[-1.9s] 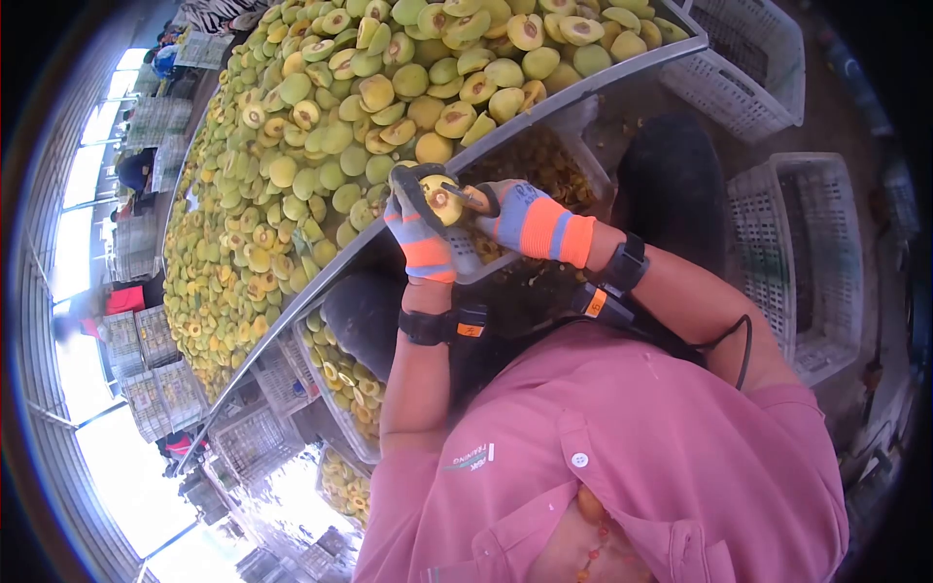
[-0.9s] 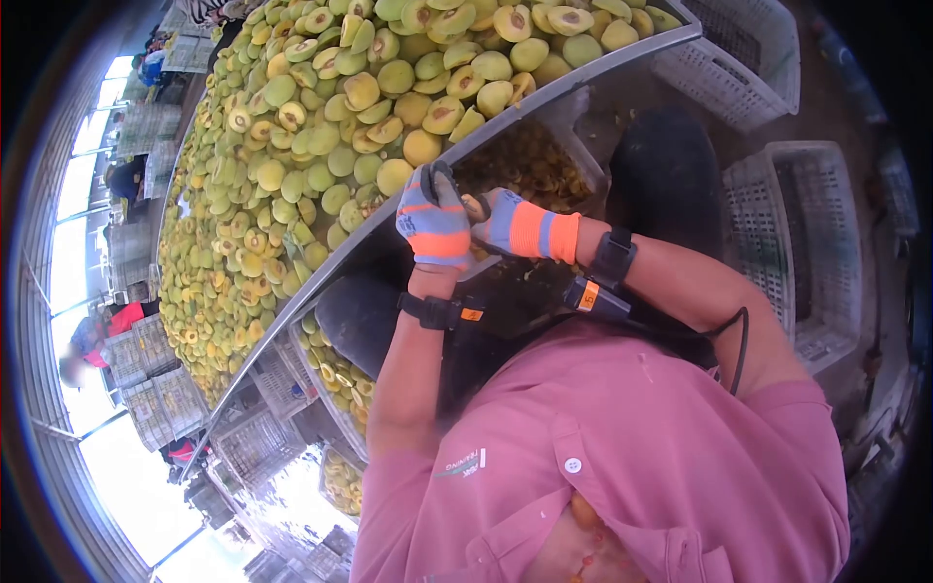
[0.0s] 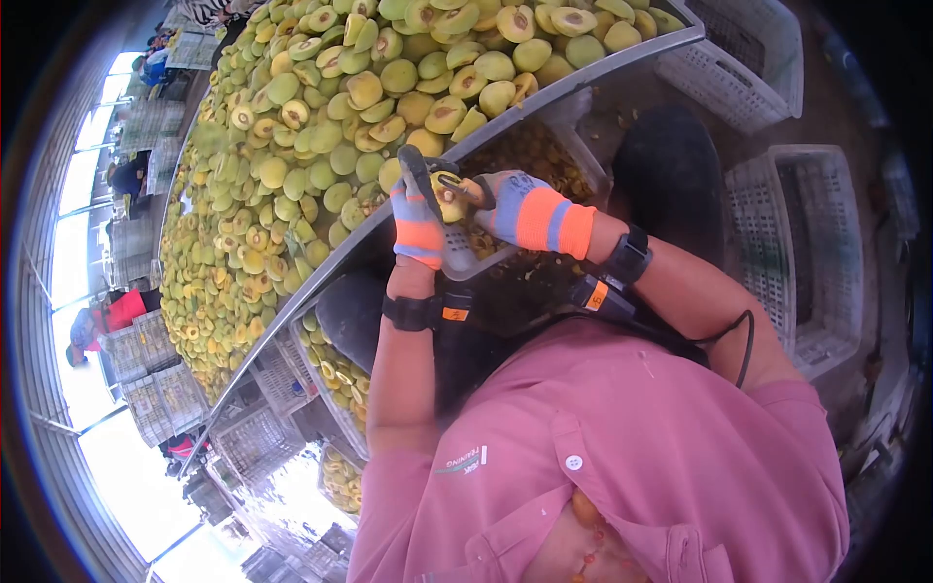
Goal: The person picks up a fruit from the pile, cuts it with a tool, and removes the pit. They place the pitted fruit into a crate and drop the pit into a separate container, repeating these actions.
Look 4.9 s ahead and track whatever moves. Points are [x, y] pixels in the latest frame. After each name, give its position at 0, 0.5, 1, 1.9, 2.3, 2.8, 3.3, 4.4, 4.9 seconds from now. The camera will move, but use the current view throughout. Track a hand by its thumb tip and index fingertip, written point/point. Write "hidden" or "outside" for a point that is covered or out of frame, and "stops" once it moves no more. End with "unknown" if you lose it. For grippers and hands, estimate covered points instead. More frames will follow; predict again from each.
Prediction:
wooden-handled pitting knife: [469, 191] [475, 187] [464, 202] [467, 214] [474, 204] [484, 206] [488, 213] [480, 228] [509, 244]
yellow-green peach half: [448, 195] [434, 185] [427, 203] [446, 214] [448, 200] [451, 179] [472, 192] [297, 356] hidden
left hand: [406, 160]/[438, 163] [430, 170]/[434, 161] [414, 194]/[418, 173] [439, 186]/[429, 177] [445, 176]/[441, 162] [459, 177]/[452, 154] [470, 188]/[475, 176] [271, 367]/[287, 338] [388, 438]/[377, 428]
right hand: [482, 214]/[478, 200] [470, 212]/[455, 195] [466, 229]/[457, 217] [474, 237]/[472, 227] [477, 231]/[472, 220] [482, 248]/[483, 245] [494, 242]/[506, 247] [488, 250]/[493, 242] [505, 265]/[521, 252]

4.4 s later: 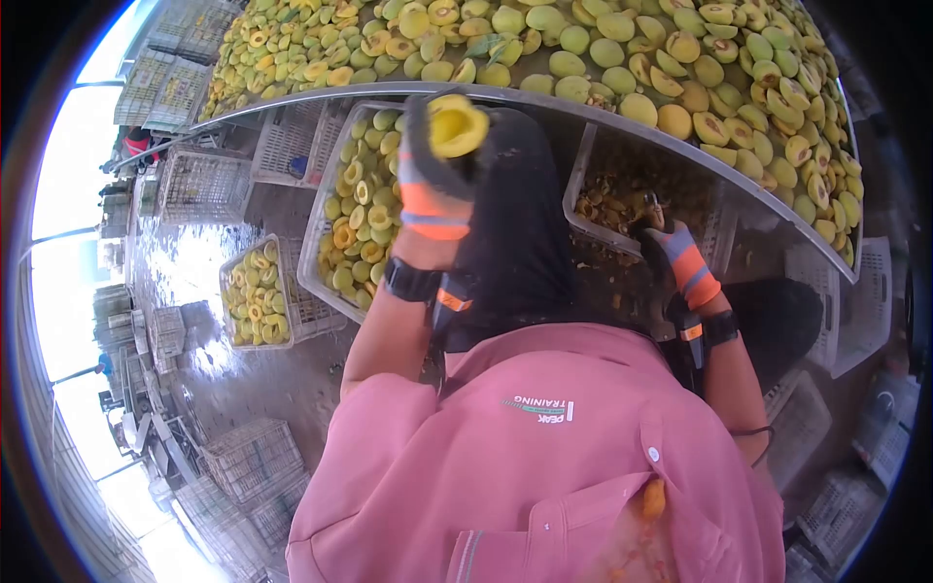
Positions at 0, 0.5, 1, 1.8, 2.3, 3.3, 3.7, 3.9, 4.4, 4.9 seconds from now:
wooden-handled pitting knife: [653, 213] [641, 241] [701, 199] [762, 197] [748, 194] [698, 207] [697, 214] [709, 227] [698, 223] [701, 207]
yellow-green peach half: [711, 128] [711, 128] [711, 128] [711, 128] [697, 141] [670, 175] [676, 184] [680, 198] [674, 198] [642, 154]
left hand: [413, 105]/[464, 101] [343, 280]/[339, 263] [431, 80]/[434, 67] [724, 148]/[743, 124] [728, 166]/[728, 130] [705, 171]/[702, 168] [716, 178]/[714, 178] [722, 193]/[725, 195] [719, 187]/[713, 194] [672, 129]/[678, 130]
right hand: [644, 232]/[647, 230] [626, 251]/[638, 254] [682, 205]/[683, 201] [746, 189]/[736, 191] [738, 189]/[721, 192] [686, 226]/[681, 228] [685, 254]/[680, 253] [700, 254]/[688, 260] [687, 248]/[677, 250] [688, 232]/[681, 226]

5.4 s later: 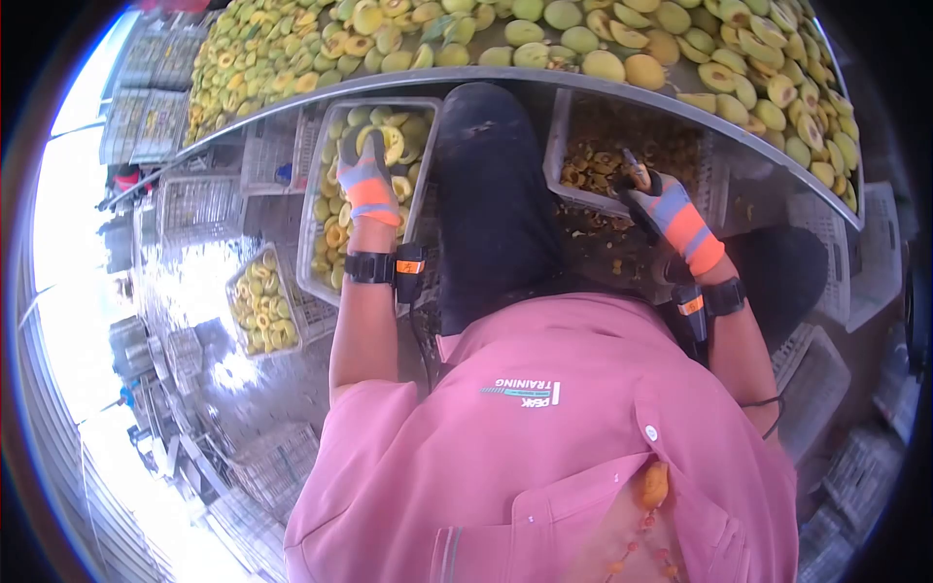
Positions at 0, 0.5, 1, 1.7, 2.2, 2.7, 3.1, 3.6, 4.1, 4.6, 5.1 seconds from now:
wooden-handled pitting knife: [637, 173] [623, 188] [631, 189] [683, 151] [733, 132] [687, 138] [693, 130] [673, 147] [665, 150] [673, 165] [682, 173]
yellow peach half: hidden hidden hidden hidden [703, 123] [677, 122] [668, 143] [654, 125] [683, 139] [651, 143] [672, 136]
left hand: [376, 147]/[368, 136] [364, 265]/[360, 256] [364, 229]/[343, 230] [641, 51]/[632, 15] [669, 129]/[706, 105] [684, 119]/[685, 95] [676, 110]/[677, 106] [647, 72]/[655, 83] [686, 106]/[683, 112] [670, 122]/[672, 113] [685, 132]/[689, 123]
right hand: [624, 193]/[624, 191] [612, 203]/[616, 202] [621, 203]/[624, 192] [676, 167]/[675, 158] [723, 136]/[699, 151] [672, 145]/[664, 132] [678, 141]/[685, 119] [657, 158]/[648, 155] [651, 164]/[646, 162] [662, 190]/[658, 200] [675, 197]/[668, 205]

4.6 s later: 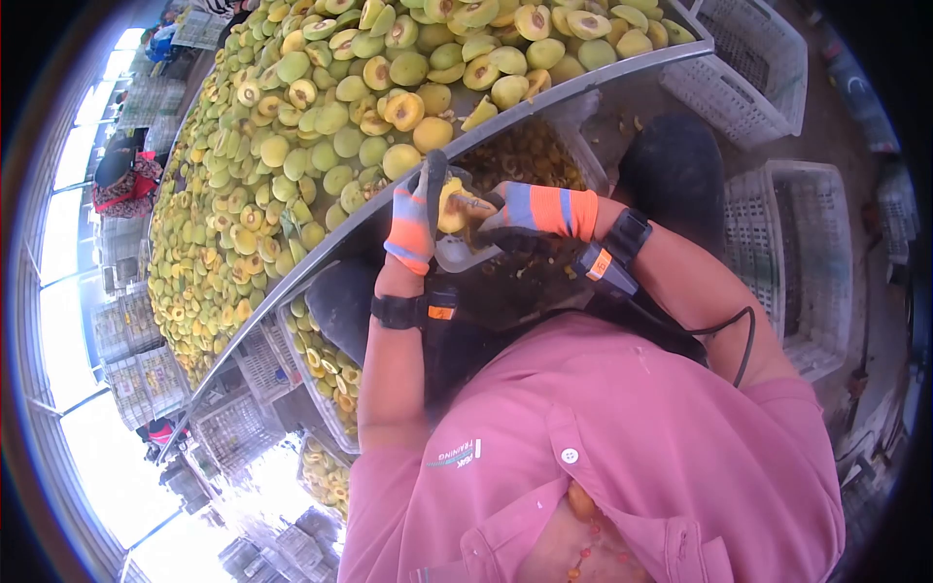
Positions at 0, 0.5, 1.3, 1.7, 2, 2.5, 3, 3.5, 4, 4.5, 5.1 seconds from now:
wooden-handled pitting knife: [477, 208] [479, 214] [498, 192] [484, 205] [481, 207] [492, 178] [494, 175] [483, 177] [481, 191] [468, 202] [473, 205]
yellow peach half: [452, 206] [445, 198] [355, 253] hidden hidden hidden hidden hidden hidden hidden hidden
orange-yellow peach half: [404, 111] [404, 111] [404, 111] [404, 111] [404, 111] [404, 111] [404, 111] [400, 113] [344, 160] [295, 211] hidden
left hand: [448, 177]/[451, 162] [450, 186]/[451, 172] [322, 246]/[352, 233] [334, 378]/[327, 375] [287, 369]/[277, 371] [430, 131]/[394, 134] [433, 142]/[404, 130] [422, 118]/[373, 100] [355, 151]/[346, 154] [287, 213]/[294, 201] [290, 209]/[284, 207]
right hand: [481, 239]/[491, 244] [487, 241]/[491, 249] [475, 212]/[486, 227] [469, 228]/[490, 243] [468, 233]/[490, 247] [477, 201]/[487, 210] [481, 201]/[479, 202] [466, 200]/[469, 204] [468, 216]/[467, 213] [459, 228]/[465, 229] [464, 231]/[467, 230]

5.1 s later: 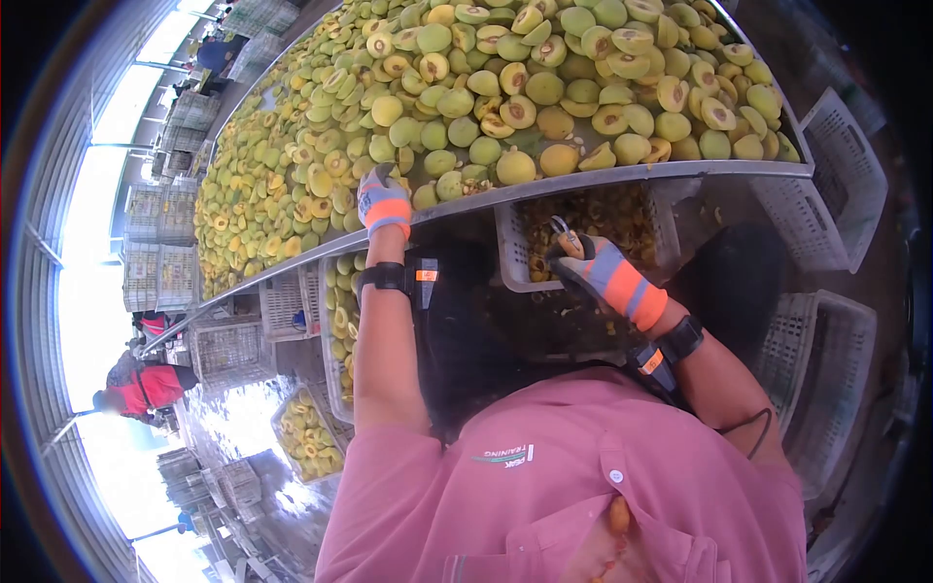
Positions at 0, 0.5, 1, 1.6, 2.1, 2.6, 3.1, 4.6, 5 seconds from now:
wooden-handled pitting knife: [570, 242] [569, 242] [572, 230] [564, 231] [561, 237] [561, 239] [564, 260] [573, 288] [580, 284]
yellow-green peach half: hidden hidden [482, 184] [530, 222] [548, 225] [553, 220] hidden hidden hidden
left hand: [388, 172]/[381, 167] [468, 179]/[445, 171] [472, 188]/[478, 163] [503, 190]/[527, 188] [532, 192]/[545, 195] [542, 201]/[549, 199] [549, 231]/[558, 218] [320, 362]/[315, 361] [359, 352]/[344, 364]
right hand: [555, 262]/[556, 261] [555, 261]/[552, 261] [556, 245]/[553, 242] [555, 251]/[551, 243] [551, 254]/[551, 251] [552, 257]/[553, 257] [555, 282]/[552, 283] [574, 301]/[559, 301] [569, 295]/[567, 302]

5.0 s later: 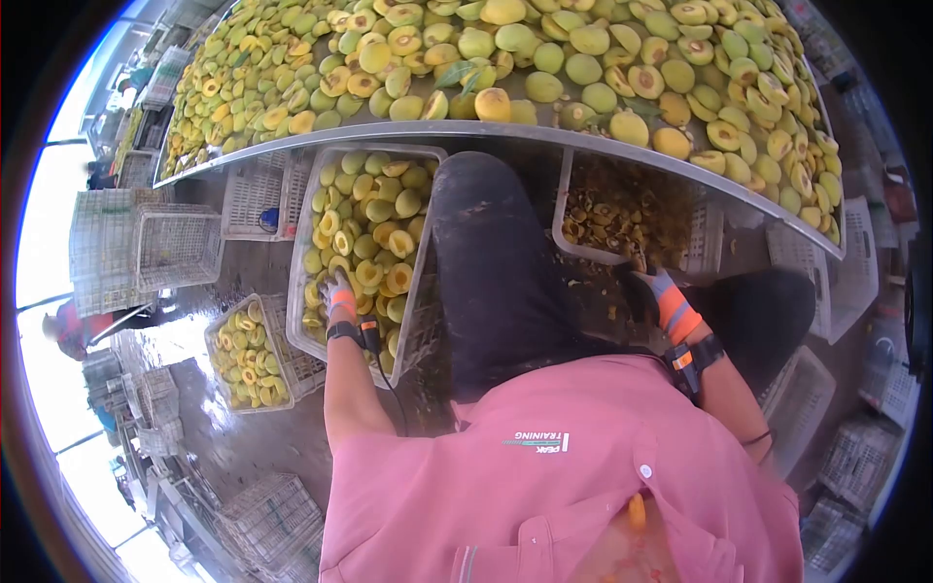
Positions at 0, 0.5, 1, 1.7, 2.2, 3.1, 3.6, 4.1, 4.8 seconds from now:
wooden-handled pitting knife: [641, 265] [634, 259] [629, 256] [632, 258] [636, 254] [674, 236] [714, 213] [697, 225] [698, 225]
orange-yellow peach half: [493, 105] [493, 105] [493, 105] [493, 105] [493, 105] [493, 105] [493, 105] [493, 105] [526, 87]
left hand: [339, 270]/[315, 280] [398, 238]/[365, 227] [424, 224]/[413, 196] [417, 183]/[384, 168] [323, 199]/[325, 189] [594, 127]/[571, 94] [597, 120]/[559, 107] [661, 165]/[662, 150] [529, 69]/[521, 67]
right hand: [631, 272]/[618, 277] [620, 282]/[621, 276] [617, 270]/[615, 270] [618, 280]/[614, 273] [623, 266]/[623, 266] [664, 252]/[657, 243] [702, 227]/[694, 216] [687, 238]/[682, 226] [686, 237]/[679, 226]

